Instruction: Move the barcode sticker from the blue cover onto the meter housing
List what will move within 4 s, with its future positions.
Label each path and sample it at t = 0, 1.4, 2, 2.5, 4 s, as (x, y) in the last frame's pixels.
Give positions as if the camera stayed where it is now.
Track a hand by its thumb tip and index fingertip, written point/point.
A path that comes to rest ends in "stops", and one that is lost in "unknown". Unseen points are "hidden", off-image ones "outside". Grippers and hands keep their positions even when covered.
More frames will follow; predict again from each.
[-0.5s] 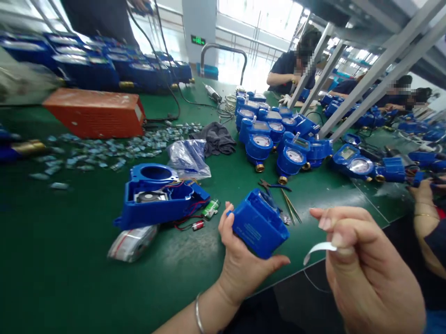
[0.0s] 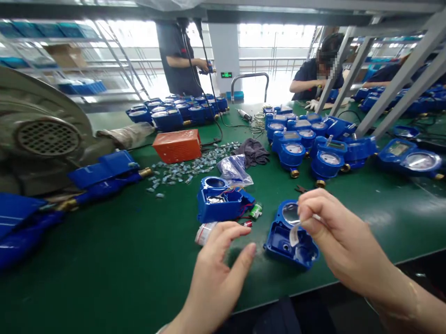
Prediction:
blue meter cover with round window: (291, 236) (291, 236) (291, 236) (293, 214) (287, 203)
white barcode sticker: (294, 234) (263, 285) (263, 291) hidden (255, 206)
left hand: (250, 250)/(251, 236) (246, 275)/(248, 288) (245, 273)/(246, 287) unknown
right hand: (304, 221)/(304, 230) (271, 262)/(263, 277) (266, 282)/(260, 246) (297, 240)/(294, 230) (260, 206)/(258, 208)

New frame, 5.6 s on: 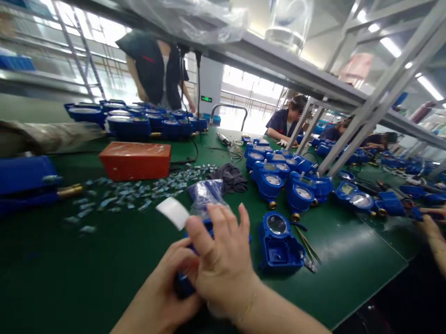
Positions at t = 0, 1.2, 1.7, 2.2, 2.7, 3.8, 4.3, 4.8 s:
white barcode sticker: (174, 212) (231, 268) (230, 266) (229, 265) stops
blue meter housing with wires: (195, 255) (218, 263) stops
left hand: (207, 280)/(204, 253) (214, 293)/(200, 271) stops
right hand: (183, 254)/(191, 222) (230, 272)/(234, 277) (231, 268)/(234, 274) (233, 268)/(234, 272) (234, 267)/(234, 274) (231, 268)/(233, 271) (224, 269)/(237, 268) (228, 260)/(234, 241)

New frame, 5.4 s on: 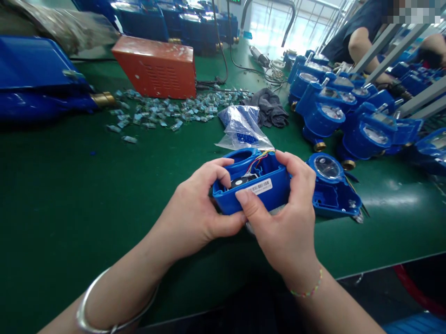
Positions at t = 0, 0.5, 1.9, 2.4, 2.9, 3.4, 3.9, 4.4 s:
blue meter cover with round window: (333, 187) (333, 187) (415, 192) (364, 166) (281, 126) (286, 132) stops
white barcode sticker: (256, 189) (247, 189) hidden hidden (199, 210) (203, 210) (208, 210) (219, 206)
blue meter housing with wires: (251, 182) (248, 176) hidden (212, 181) (212, 181) (212, 181) (216, 184) (224, 185)
right hand: (243, 191)/(278, 156) (279, 177)/(278, 153) (397, 223)/(398, 211) (371, 197)/(383, 181) (282, 144)/(284, 130) (289, 161)/(286, 147) (296, 196)/(285, 170) (265, 241)/(277, 200)

